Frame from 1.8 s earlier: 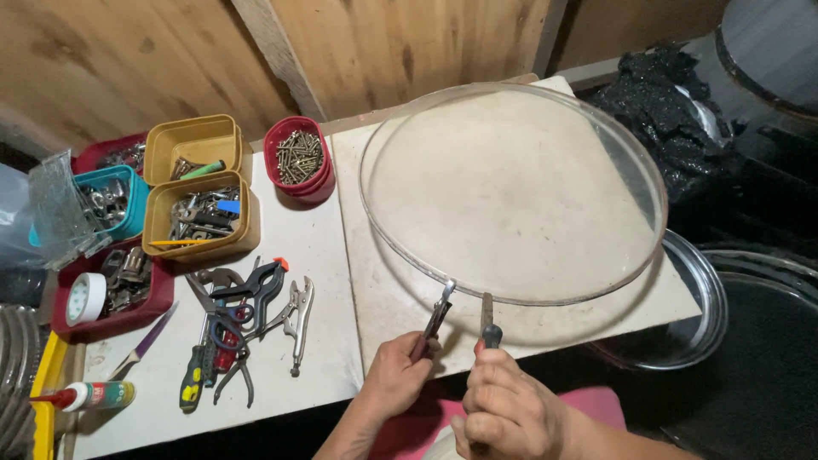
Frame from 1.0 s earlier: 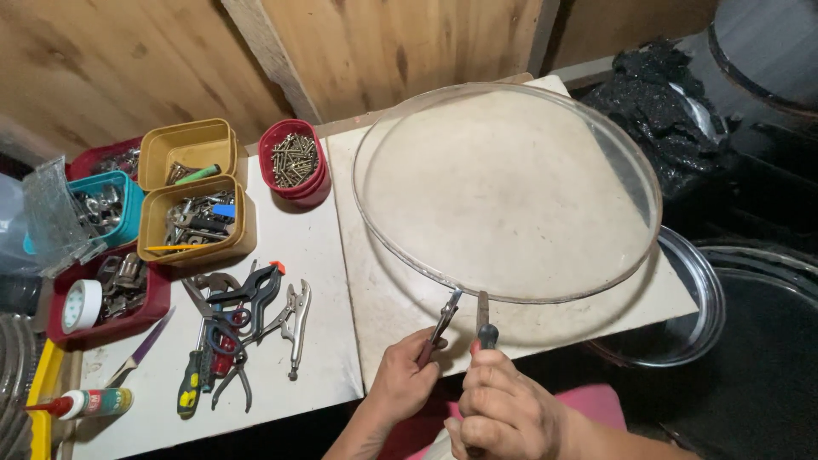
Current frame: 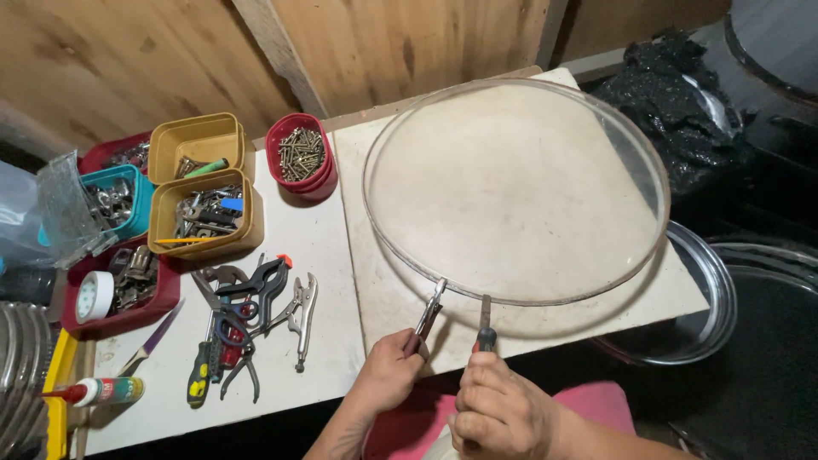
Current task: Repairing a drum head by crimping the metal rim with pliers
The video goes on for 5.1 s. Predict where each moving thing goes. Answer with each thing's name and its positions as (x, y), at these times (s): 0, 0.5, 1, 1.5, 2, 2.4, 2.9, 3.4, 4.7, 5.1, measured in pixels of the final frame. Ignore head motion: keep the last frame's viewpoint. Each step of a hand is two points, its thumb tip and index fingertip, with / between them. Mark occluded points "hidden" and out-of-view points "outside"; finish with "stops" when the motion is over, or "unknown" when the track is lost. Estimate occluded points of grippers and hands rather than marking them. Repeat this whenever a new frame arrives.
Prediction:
slip-joint pliers with maroon handles: (424, 322) (412, 320) (409, 319) (433, 327) (439, 329) (448, 330) (450, 327) (429, 318) (392, 314) (392, 314)
long-nose pliers with red and black handles: (486, 341) (485, 342) (486, 342) (485, 337) (484, 338) (498, 347) (502, 352) (501, 352) (463, 327) (458, 334)
left hand: (415, 360)/(420, 362) (403, 356)/(407, 353) (399, 366)/(414, 350) (424, 367)/(417, 365) (424, 366)/(421, 366) (441, 358)/(453, 341) (445, 347)/(454, 334) (425, 339)/(437, 329) (423, 325)/(416, 322) (448, 345)/(457, 360)
right hand: (449, 421)/(464, 423) (454, 420)/(465, 423) (455, 421)/(465, 422) (454, 410)/(454, 413) (450, 414)/(455, 415) (458, 435)/(486, 440) (461, 445)/(494, 450) (460, 441)/(494, 447) (442, 400)/(439, 400) (439, 424)/(434, 398)

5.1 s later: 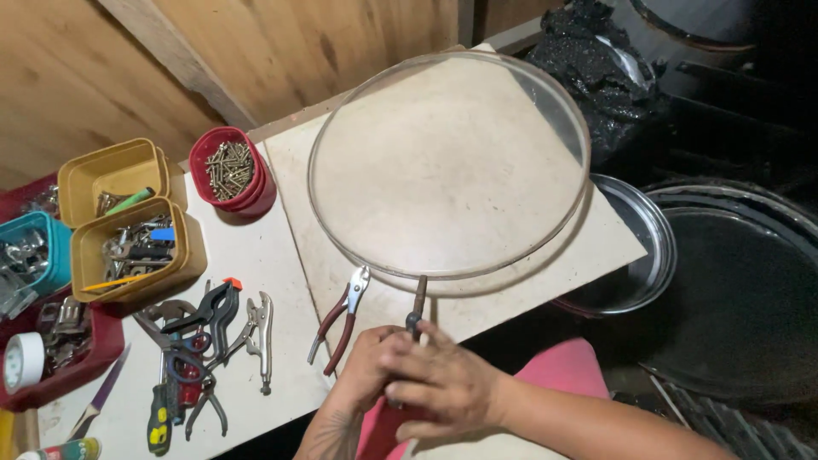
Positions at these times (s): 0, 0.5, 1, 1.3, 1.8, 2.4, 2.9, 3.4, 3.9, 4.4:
long-nose pliers with red and black handles: (413, 325) (396, 342) (406, 345) (425, 350) (434, 349) (441, 346) (445, 344) (448, 341) (446, 340) (445, 328)
left hand: (406, 337)/(418, 350) (391, 345)/(399, 353) (416, 369)/(415, 360) (427, 387)/(428, 374) (439, 379)/(450, 364) (444, 380)/(446, 373) (449, 369)/(464, 358) (461, 348)/(447, 342) (457, 342)/(444, 339) (447, 329)/(433, 348)
right hand: (402, 418)/(393, 393) (473, 274)/(469, 282) (470, 272)/(474, 277) (466, 275)/(469, 280) (458, 276)/(463, 284) (461, 275)/(463, 284) (462, 276)/(469, 281) (461, 280)/(462, 290) (479, 349)/(482, 324) (432, 420)/(429, 416)

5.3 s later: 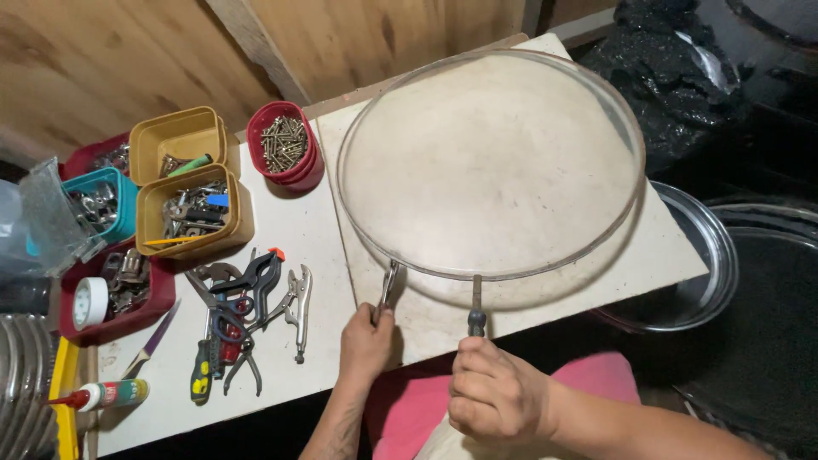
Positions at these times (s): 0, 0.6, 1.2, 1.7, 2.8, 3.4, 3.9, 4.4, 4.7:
slip-joint pliers with maroon handles: (383, 302) (399, 305) (403, 303) (409, 304) (421, 307) (423, 304) (428, 306) (433, 312) (433, 311)
left hand: (388, 314)/(378, 322) (403, 335)/(413, 322) (399, 333)/(408, 331) (407, 333)/(424, 315) (418, 337)/(433, 321) (419, 338)/(435, 325) (422, 341)/(426, 344) (426, 343)/(440, 331) (424, 345)/(421, 352)
right hand: (458, 404)/(464, 409) (443, 417)/(465, 419) (440, 417)/(462, 420) (447, 413)/(463, 417) (442, 398)/(457, 410) (440, 396)/(461, 412) (433, 397)/(450, 406) (433, 398)/(447, 408) (430, 396)/(443, 398)

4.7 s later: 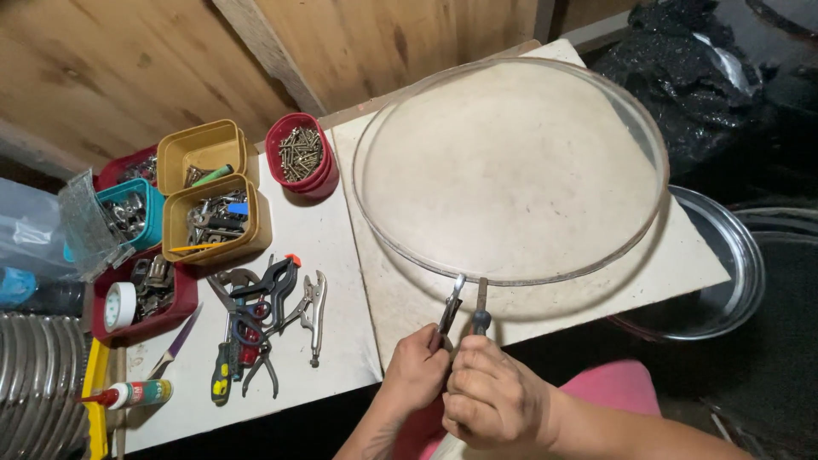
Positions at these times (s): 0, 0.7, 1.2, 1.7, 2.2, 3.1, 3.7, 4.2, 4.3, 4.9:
slip-joint pliers with maroon handles: (447, 316) (452, 319) (454, 320) (433, 319) (421, 313) (392, 307) (392, 321) stops
long-nose pliers with red and black handles: (481, 325) (478, 324) (478, 326) (482, 330) (483, 331) (485, 332) (469, 328) (460, 342) (458, 346) (444, 351)
left hand: (439, 350)/(435, 356) (445, 353)/(440, 360) (445, 356)/(435, 360) (425, 352)/(424, 356) (415, 352)/(417, 349) (385, 344)/(400, 335) (439, 329)/(460, 348) (461, 350)/(463, 356) (459, 350)/(461, 357) (442, 356)/(447, 357)
right hand: (443, 400)/(456, 402) (444, 392)/(457, 402) (443, 396)/(456, 406) (447, 404)/(456, 408) (454, 403)/(463, 411) (453, 401)/(468, 412) (439, 410)/(438, 402) (483, 441)/(489, 416) (530, 444)/(552, 442) (573, 275)/(593, 232)

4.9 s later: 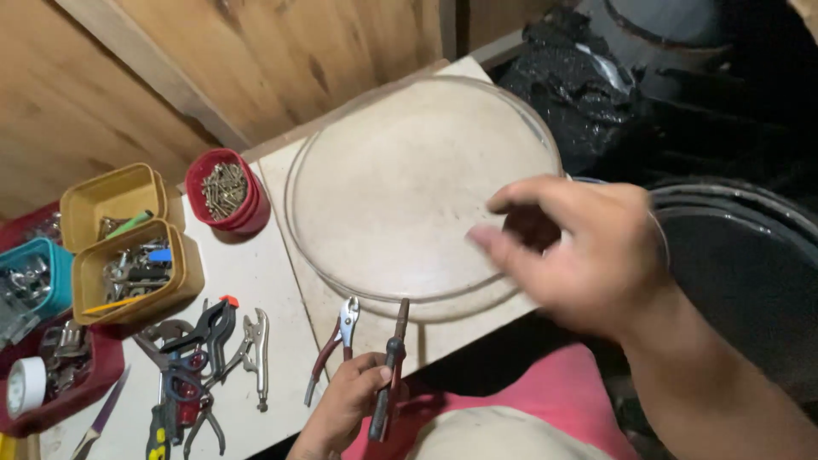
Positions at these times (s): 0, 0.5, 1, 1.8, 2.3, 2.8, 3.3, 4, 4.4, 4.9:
clear drum head with metal rim: (424, 188) (424, 184) (456, 182) stops
long-nose pliers with red and black handles: (392, 362) (384, 357) (373, 354) (405, 364) (418, 359) (422, 359) (428, 358) (431, 360) (433, 359) (442, 345)
left hand: (390, 367)/(396, 367) (380, 369)/(389, 372) (368, 366)/(383, 369) (402, 399)/(420, 384) (418, 394)/(426, 385) (419, 394)/(426, 389) (429, 391)/(448, 375) (437, 369)/(433, 366) (443, 364)/(435, 363) (429, 336)/(418, 355)
right hand: (479, 268)/(490, 225) (489, 284)/(486, 280) (464, 296)/(473, 295) (462, 293)/(464, 298) (460, 295)/(468, 297) (458, 295)/(462, 298) (458, 297)/(468, 299) (456, 298)/(464, 302) (472, 345)/(478, 342) (416, 432)/(403, 430)

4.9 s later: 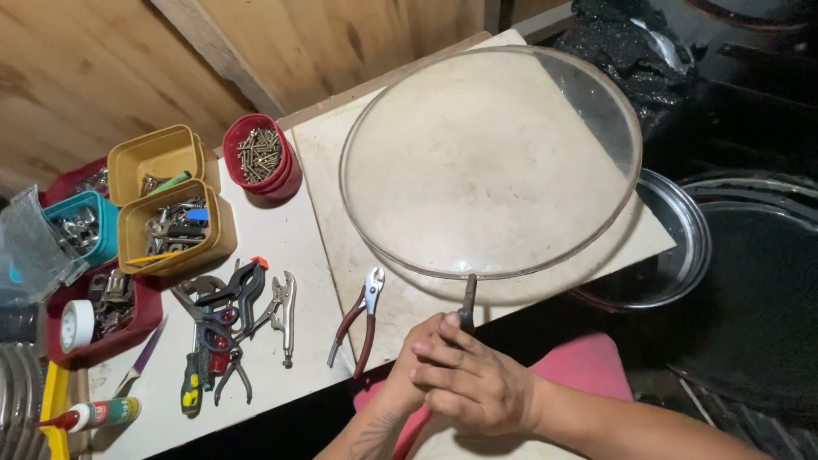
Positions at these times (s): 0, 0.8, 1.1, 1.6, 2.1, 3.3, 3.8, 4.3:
slip-joint pliers with maroon handles: (360, 316) (367, 320) (403, 323) (398, 318) (402, 314) (408, 300) stops
long-nose pliers with red and black handles: (465, 322) (467, 322) (477, 322) (496, 325) (499, 324) (497, 315) (495, 314) (489, 312)
left hand: (451, 314)/(439, 332) (366, 323)/(366, 324) (399, 362)/(407, 346) (398, 357)/(411, 331) (400, 346)/(412, 311) (403, 333)/(422, 306) (401, 331)/(419, 319) (409, 330)/(422, 308)
right hand: (435, 401)/(422, 399) (455, 391)/(454, 405) (449, 402)/(458, 409) (468, 406)/(495, 410) (471, 410)/(500, 409) (471, 392)/(503, 404) (466, 393)/(496, 400) (460, 389)/(489, 394)

